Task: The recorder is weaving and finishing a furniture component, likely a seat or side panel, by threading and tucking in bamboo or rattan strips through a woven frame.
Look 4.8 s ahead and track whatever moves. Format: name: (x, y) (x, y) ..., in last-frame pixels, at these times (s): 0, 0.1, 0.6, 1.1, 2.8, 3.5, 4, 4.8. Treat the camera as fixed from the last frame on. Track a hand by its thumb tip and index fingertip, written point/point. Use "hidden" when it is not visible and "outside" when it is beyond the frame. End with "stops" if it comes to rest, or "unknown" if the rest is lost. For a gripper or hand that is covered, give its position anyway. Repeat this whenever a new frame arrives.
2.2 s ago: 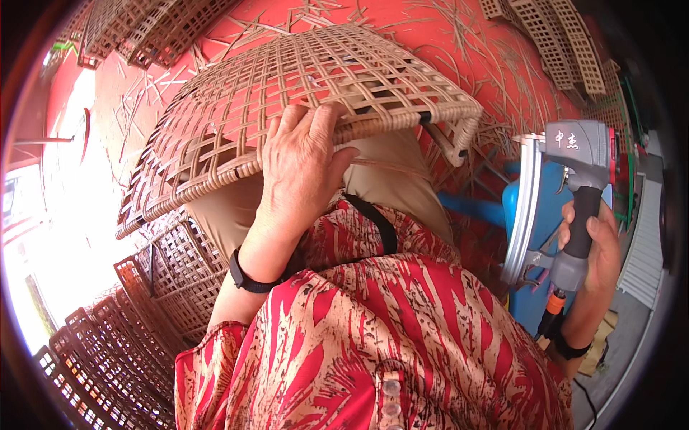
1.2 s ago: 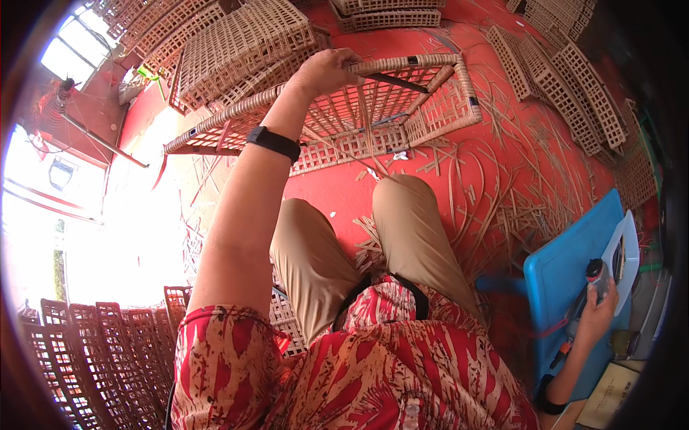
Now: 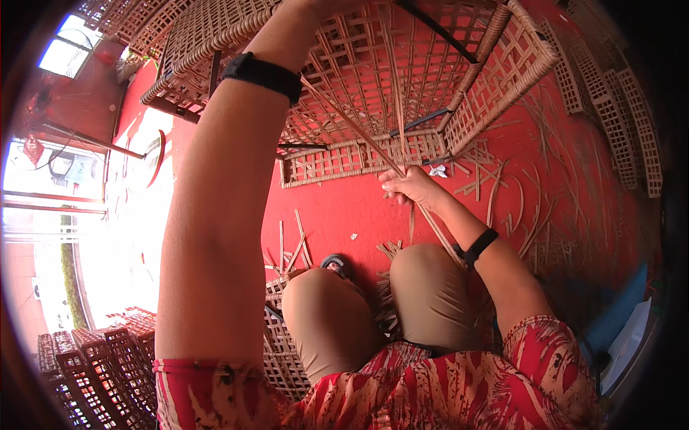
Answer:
woven rattan frame panel: (371, 86) (368, 85) (388, 95) (464, 148) (420, 172) (409, 152) (401, 128) (416, 126)
bunch of long rattan strips: (401, 174) (410, 172) (413, 186) (420, 203) (253, 248) (263, 322) (439, 323) (661, 183)
left hand: outside (381, 8)/outside (344, 45)/(309, 32) (472, 59)/(444, 10) (305, 64)/(297, 23) (336, 86)/(333, 66) (326, 103)/(312, 69) (302, 168)/(291, 137)
right hand: (383, 183)/(383, 182) (396, 182)/(396, 181) (403, 197)/(404, 201) (411, 208)/(411, 211) (332, 60)/(333, 45) (349, 90)/(338, 60) (541, 193)/(540, 193) unknown

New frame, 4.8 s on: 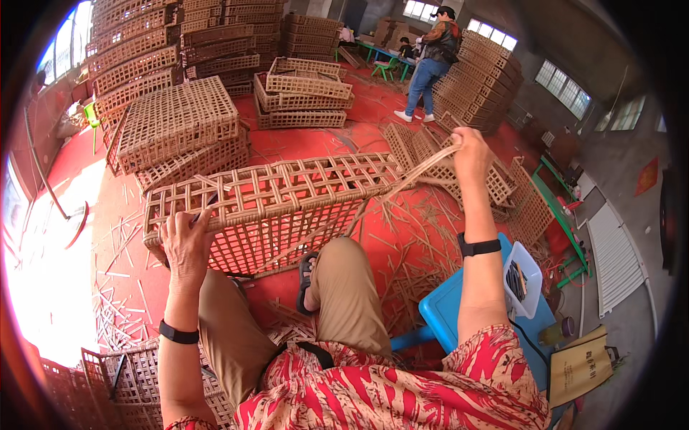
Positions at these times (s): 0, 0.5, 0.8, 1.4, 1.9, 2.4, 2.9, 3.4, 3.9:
woven rattan frame panel: (280, 210) (268, 213) (262, 220) (266, 228) stops
bunch of long rattan strips: (428, 163) (408, 205) (414, 263) (405, 294) (391, 293) (340, 298) (362, 351) (332, 337) (334, 322)
left hand: (210, 234)/(207, 208) (212, 223)/(211, 199) (216, 226)/(206, 200) (321, 291)/(328, 277) (344, 319)/(343, 310) (327, 311)/(325, 299) (353, 366)/(346, 372) (343, 377)/(342, 378) (346, 334)/(333, 308)
right hand: (456, 135)/(458, 130) (461, 138)/(463, 126) (493, 209)/(495, 192) (512, 263)/(515, 250) (490, 237)/(491, 227) (372, 334)/(363, 309) (358, 367)/(349, 354) (348, 375)/(334, 360) (355, 327)/(350, 318)

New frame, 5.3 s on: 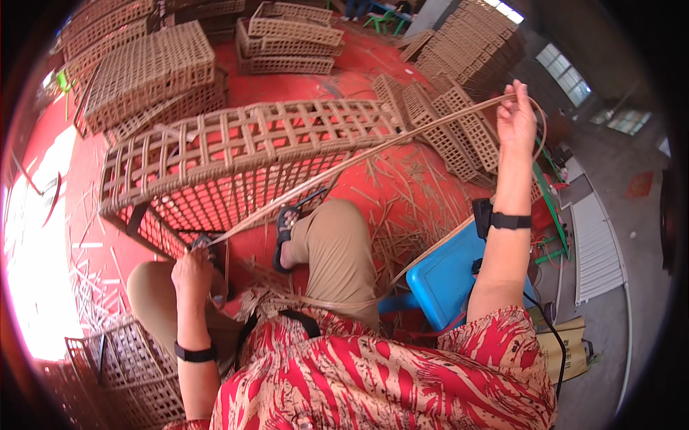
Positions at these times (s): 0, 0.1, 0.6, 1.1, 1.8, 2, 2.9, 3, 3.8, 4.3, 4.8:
woven rattan frame panel: (245, 172) (245, 172) (245, 172) (245, 172) (245, 172) (245, 172) (245, 172) (245, 172) (245, 172) (245, 172) (230, 168)
bunch of long rattan strips: (361, 159) (370, 155) (329, 167) (350, 157) (374, 151) (331, 183) (374, 146) (380, 149) (196, 260) (218, 220) (213, 236)
short rattan offcut: (181, 138) (181, 138) (181, 138) (181, 138) (181, 138) (181, 138) (181, 138) (181, 138) (181, 138) (165, 135) hidden
left hand: (204, 252)/(203, 254) (203, 254)/(201, 256) (322, 190)/(323, 186) (223, 257)/(232, 271) (284, 220)/(267, 188) (323, 206)/(330, 210) (208, 254)/(212, 264) (206, 257)/(211, 265) (175, 236)/(179, 216) (155, 132)/(160, 121) (117, 97)/(121, 78)
right hand: (522, 87)/(513, 82) (524, 82)/(516, 81) (326, 152)/(323, 152) (497, 59)/(481, 61) (390, 84)/(370, 110) (315, 132)/(309, 155) (512, 76)/(505, 68) (520, 77)/(512, 67) (210, 259)/(197, 254) (217, 214)/(207, 207) (205, 187)/(196, 187)

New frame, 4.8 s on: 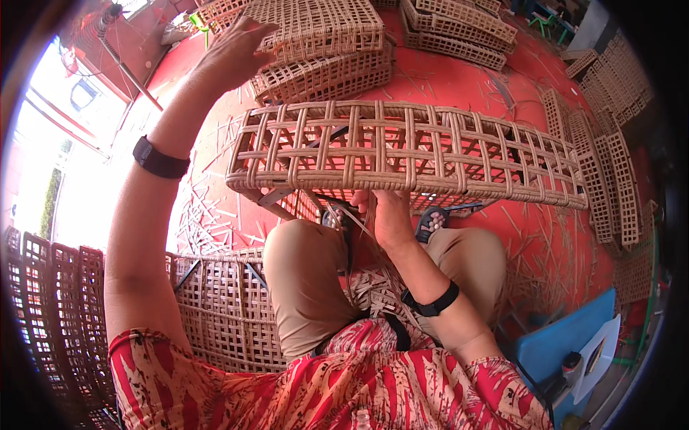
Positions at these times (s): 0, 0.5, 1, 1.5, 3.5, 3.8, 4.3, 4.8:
woven rattan frame panel: (404, 161) (410, 171) (409, 213) (406, 255) (404, 254) (403, 252) (406, 250) (400, 251)
bunch of long rattan strips: (364, 228) (363, 256) (388, 182) (393, 201) (384, 200) stops
left hand: (275, 49)/(280, 30) (395, 113)/(379, 113) (394, 150)/(379, 157) (391, 192)/(391, 192) (372, 190)/(394, 180) (365, 187)/(383, 177) (377, 182)/(392, 185) (387, 187)/(392, 193)
right hand: (372, 174)/(360, 169) (380, 166)/(369, 156) (389, 184)/(381, 172) (393, 222)/(382, 212) (423, 232)/(390, 212) (444, 245)/(398, 210) (386, 222)/(374, 203) (389, 250)/(384, 210)

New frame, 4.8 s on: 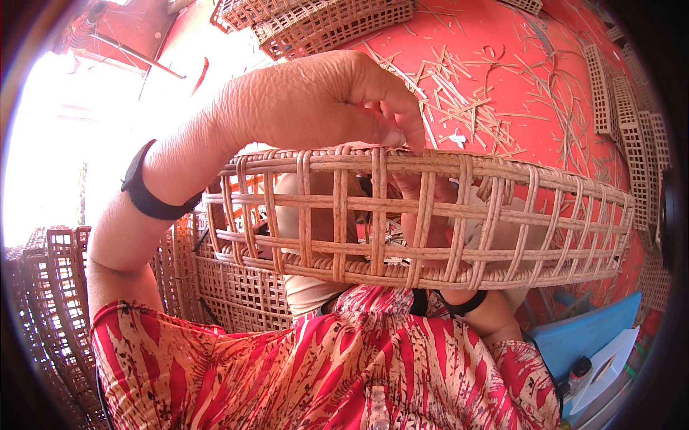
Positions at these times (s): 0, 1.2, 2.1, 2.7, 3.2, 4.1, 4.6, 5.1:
woven rattan frame panel: (420, 217) (420, 211) (415, 212) (417, 214) (415, 215) (420, 211) (424, 210) (427, 192)
bunch of long rattan strips: (401, 148) (406, 139) (400, 137) (402, 138) (402, 154) (404, 136) (417, 168) (411, 162)
left hand: (400, 141)/(408, 147) (410, 139)/(405, 127) (399, 135)/(395, 123) (411, 136)/(401, 128) (409, 155)/(407, 144) (414, 121)/(407, 117) (416, 152)/(415, 141) (402, 143)/(453, 130)
right hand: (407, 214)/(404, 162) (379, 230)/(406, 155) (454, 188)/(406, 153) (442, 203)/(420, 156) (444, 201)/(420, 157) (426, 204)/(422, 164) (420, 175)/(407, 147) (440, 155)/(405, 151)

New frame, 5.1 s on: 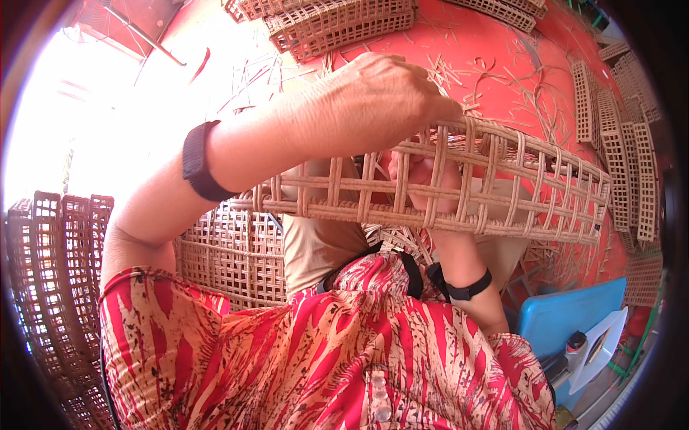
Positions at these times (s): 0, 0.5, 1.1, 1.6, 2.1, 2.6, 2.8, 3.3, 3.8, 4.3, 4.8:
woven rattan frame panel: (425, 177) (430, 96) (435, 82) (421, 94) stops
bunch of long rattan strips: (415, 145) (391, 187) (401, 193) (398, 188) (399, 174) (329, 178) (334, 193) (381, 167) (376, 164) (262, 161) (301, 190)
left hand: (411, 123)/(457, 115) (412, 45)/(423, 28) (410, 49)/(439, 24) (372, 107)/(376, 90) (413, 95)/(415, 89) (276, 270)/(279, 277) (270, 324)/(265, 329) (315, 163)/(307, 157) (374, 105)/(390, 116) (203, 219)/(214, 227) (230, 312)/(234, 323)
right hand: (439, 144)/(406, 138) (433, 52)/(412, 48) (438, 40)/(420, 43) (407, 105)/(400, 115) (397, 193)/(397, 199) (407, 83)/(384, 73) (396, 80)/(376, 80) (367, 230)/(367, 226) (377, 229)/(376, 221) (431, 142)/(430, 136) (386, 134)/(380, 123)

